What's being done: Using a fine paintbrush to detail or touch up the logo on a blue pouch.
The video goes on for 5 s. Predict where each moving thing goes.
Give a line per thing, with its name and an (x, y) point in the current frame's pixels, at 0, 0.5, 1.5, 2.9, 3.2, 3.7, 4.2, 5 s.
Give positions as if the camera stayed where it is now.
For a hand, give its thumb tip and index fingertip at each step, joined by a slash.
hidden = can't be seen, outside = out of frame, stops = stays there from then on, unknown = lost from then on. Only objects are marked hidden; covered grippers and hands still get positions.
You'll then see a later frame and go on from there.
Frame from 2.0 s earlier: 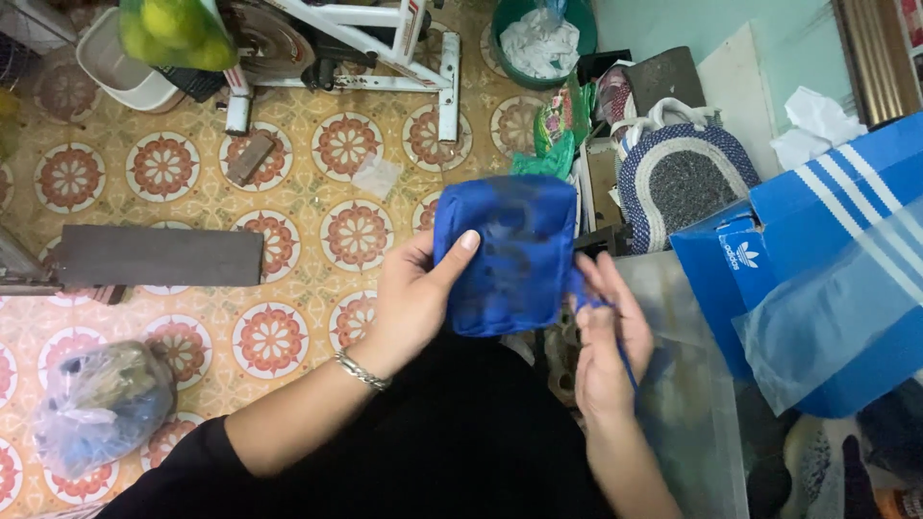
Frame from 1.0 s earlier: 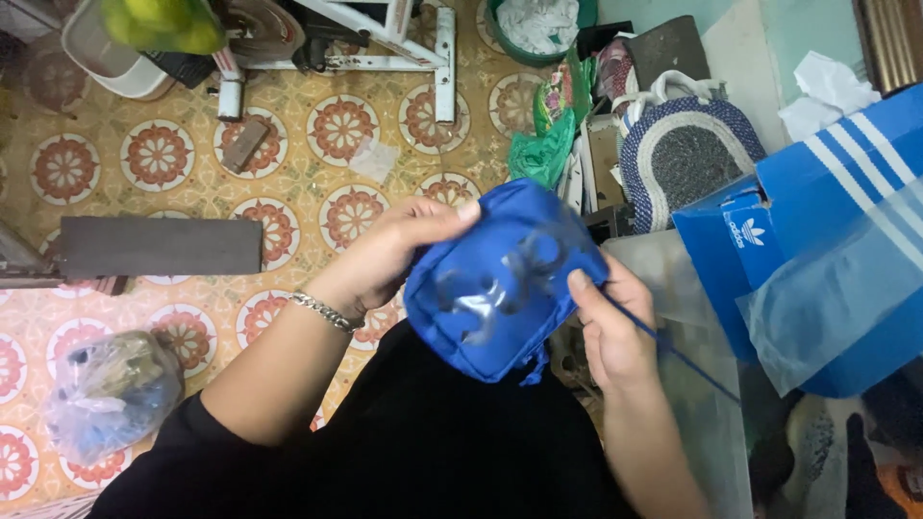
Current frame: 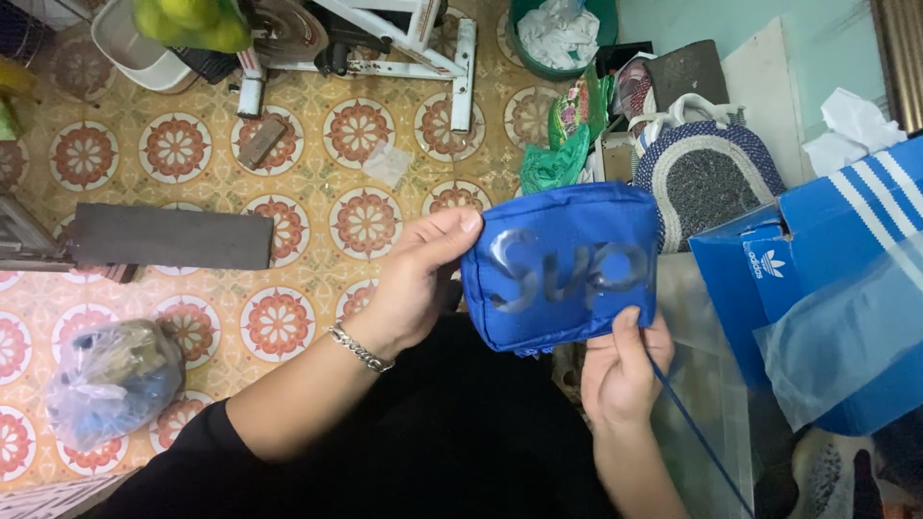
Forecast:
blue zip pouch with dark logo: (561, 267) (561, 273) (556, 274) (559, 278) (555, 278) (554, 279) (583, 262) (593, 267)
fine blue paintbrush: (682, 408) (662, 403) (652, 402) (658, 410) (650, 408) (658, 407) (683, 412) (669, 420)
left hand: (478, 220)/(494, 229) (518, 249)/(521, 217) (513, 258)/(517, 222) (512, 261)/(522, 216) (506, 264)/(520, 214) (507, 257)/(514, 212) (520, 286)/(509, 215) (531, 284)/(525, 226)
right hand: (630, 300)/(622, 273) (622, 317)/(626, 286) (614, 319)/(625, 291) (619, 320)/(618, 299) (613, 321)/(614, 294) (617, 313)/(618, 286) (650, 296)/(633, 277) (645, 304)/(663, 285)

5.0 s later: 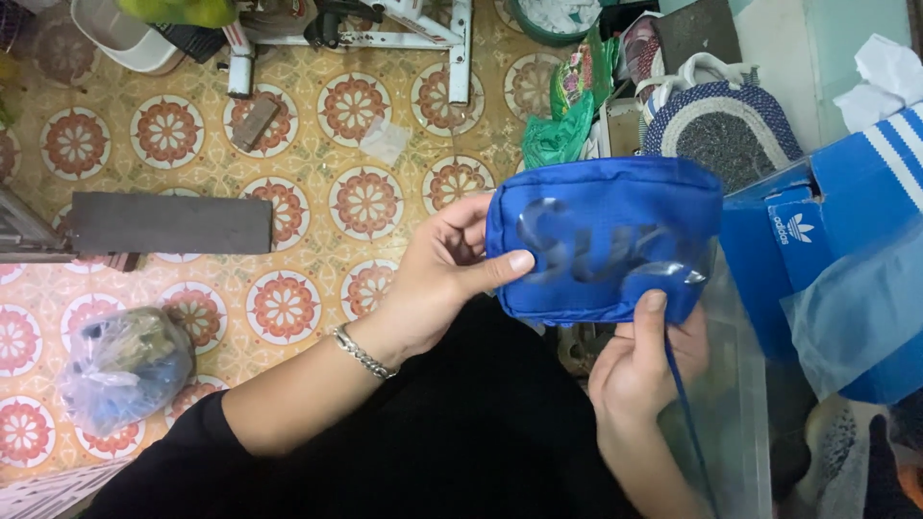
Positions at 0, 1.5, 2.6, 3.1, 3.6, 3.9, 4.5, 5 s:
blue zip pouch with dark logo: (603, 242) (587, 241) (592, 184) (590, 186) (596, 198) (592, 216) (579, 246) (562, 267)
fine blue paintbrush: (682, 396) (685, 382) (610, 338) (595, 309) (582, 322) (589, 330) (874, 398) outside
left hand: (538, 263)/(530, 201) (542, 276)/(546, 219) (538, 266)/(526, 237) (536, 270)/(522, 244) (534, 263)/(521, 244) (528, 261)/(521, 245) (517, 231)/(530, 207) (541, 264)/(539, 235)
right hand: (657, 279)/(675, 259) (636, 267)/(629, 267) (573, 253)/(581, 253) (585, 251)/(580, 256) (571, 268)/(564, 269) (567, 268)/(561, 279) (862, 423)/(855, 366) outside

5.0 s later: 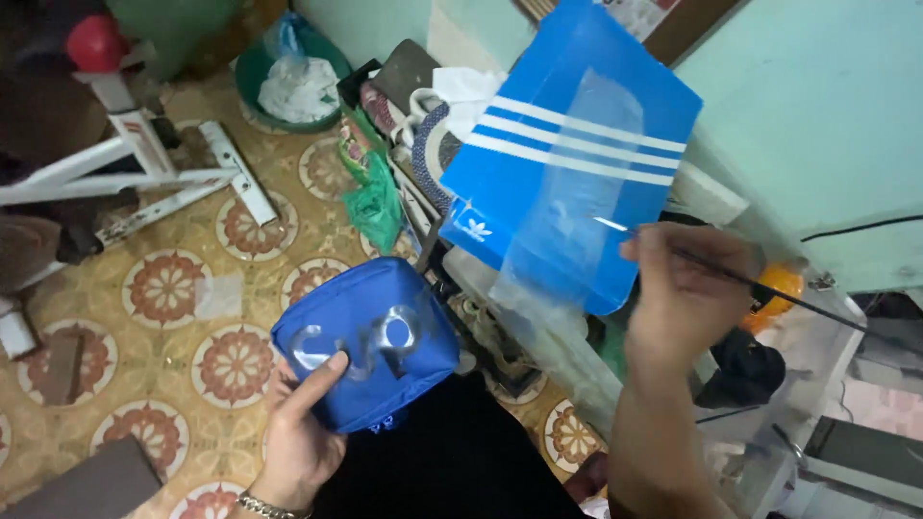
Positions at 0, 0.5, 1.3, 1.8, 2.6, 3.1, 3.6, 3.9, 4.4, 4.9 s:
blue zip pouch with dark logo: (366, 343) (371, 339) (383, 334) (385, 315) (375, 322) (377, 324) (331, 315) (331, 307) (336, 306) (328, 308)
fine blue paintbrush: (750, 283) (719, 270) (729, 274) (523, 366) (496, 385) (495, 391) (447, 397) (395, 432) stops
left hand: (342, 356)/(331, 330) (334, 366)/(319, 348) (332, 374)/(324, 320) (335, 379)/(332, 304) (322, 389)/(331, 313) (323, 392)/(331, 317) (265, 363)/(284, 297) (267, 352)/(271, 293) (274, 351)/(279, 296) (266, 354)/(269, 298)
right hand: (652, 221)/(658, 239) (614, 224)/(606, 255) (651, 243)/(654, 277) (437, 352)/(474, 342) (429, 371)/(454, 375) (430, 380)/(450, 384) (425, 351)/(427, 297) (360, 363)/(336, 320) (355, 365)/(333, 322) (357, 379)/(340, 337)

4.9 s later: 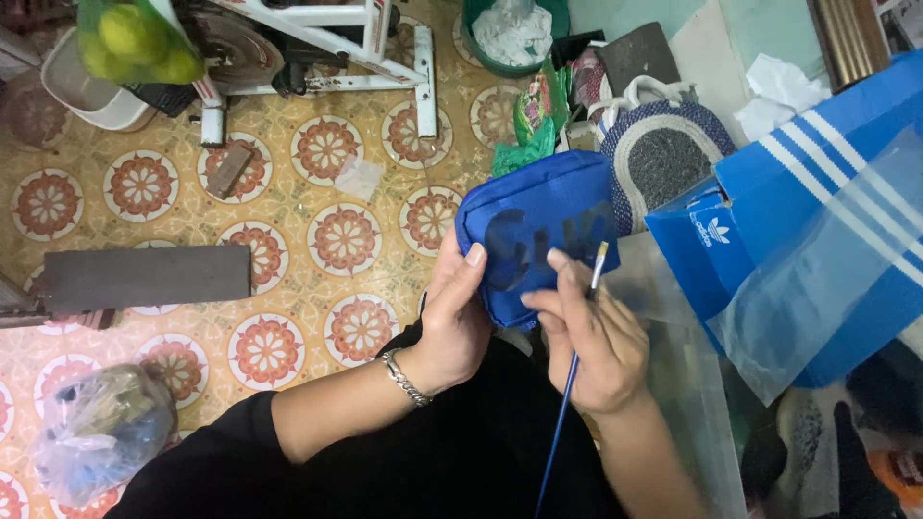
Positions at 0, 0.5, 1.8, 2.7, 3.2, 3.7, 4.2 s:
blue zip pouch with dark logo: (537, 235) (520, 223) (506, 264) (536, 273) (535, 272) (539, 277) (529, 294)
fine blue paintbrush: (571, 375) (597, 382) (592, 382) (596, 378) (596, 377) (594, 375) (643, 397)
left hand: (473, 244)/(487, 200) (441, 237)/(469, 187) (433, 254)/(439, 203) (504, 285)/(497, 272) (496, 271)/(494, 262) (487, 256)/(488, 263) (489, 260)/(484, 268)
right hand: (545, 309)/(560, 265) (558, 328)/(560, 305) (537, 323)/(568, 272) (563, 311)/(578, 290) (569, 309)/(572, 295) (557, 315)/(576, 287) (593, 386)/(636, 302)

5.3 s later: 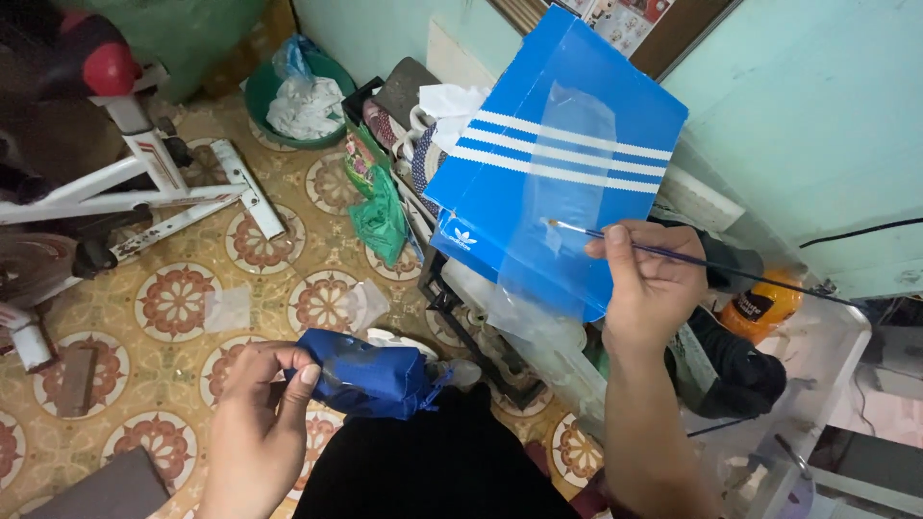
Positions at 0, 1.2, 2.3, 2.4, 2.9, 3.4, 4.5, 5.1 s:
blue zip pouch with dark logo: (363, 375) (382, 373) (382, 388) (383, 389) (380, 386) (373, 385) (363, 377) (366, 378)
fine blue paintbrush: (699, 262) (495, 366) (485, 402) (487, 400) (485, 407) (489, 411) (481, 430) (482, 442)
left hand: (309, 365)/(312, 372) (342, 357)/(344, 363) (344, 359)/(349, 370) (344, 358)/(350, 371) (344, 360)/(350, 372) (342, 361)/(346, 371) (339, 370)/(340, 379) (342, 370)/(342, 379)
right hand: (615, 226)/(608, 268) (418, 352)/(442, 352) (414, 374)/(441, 397) (414, 372)/(442, 395) (411, 381)/(440, 402) (417, 384)/(442, 401) (404, 399)/(428, 418) (402, 410)/(420, 425)

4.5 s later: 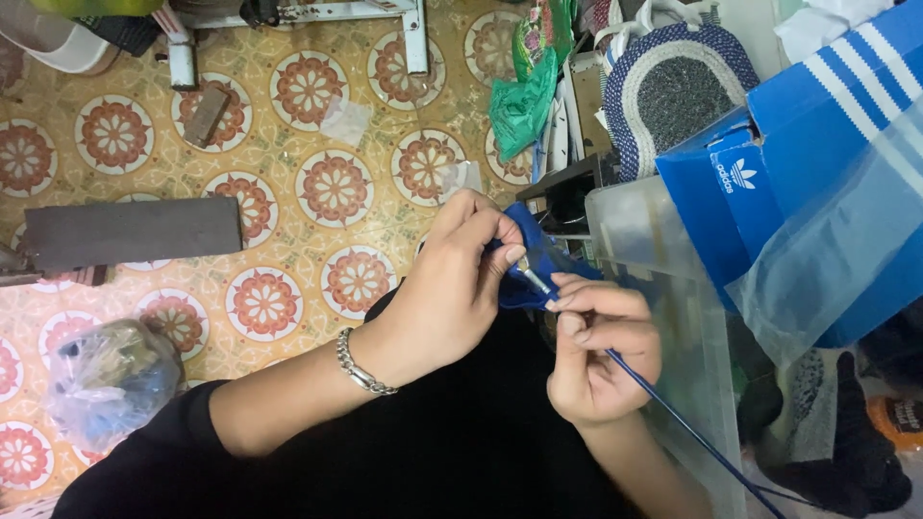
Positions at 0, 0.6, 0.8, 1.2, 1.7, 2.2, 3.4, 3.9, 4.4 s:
blue zip pouch with dark logo: (537, 264) (537, 266) (536, 265) (527, 254) (523, 253) (521, 251) (524, 247) (516, 264) (485, 235)
fine blue paintbrush: (646, 386) (646, 399) (662, 385) (534, 314) (529, 324) (529, 323) (652, 331) (648, 320) (688, 370)
left hand: (518, 243)/(511, 252) (518, 244)/(512, 253) (507, 236)/(512, 243) (503, 230)/(512, 234) (500, 229)/(509, 231) (499, 228)/(508, 232) (479, 220)/(469, 190) (504, 232)/(502, 187) (466, 205)/(479, 169)
right hand: (573, 309)/(586, 340) (567, 318)/(579, 343) (623, 320)/(614, 310) (528, 287)/(520, 247) (521, 294)/(515, 263) (522, 295)/(518, 258) (578, 238)/(572, 208) (592, 239)/(578, 214) (756, 412)/(655, 282)

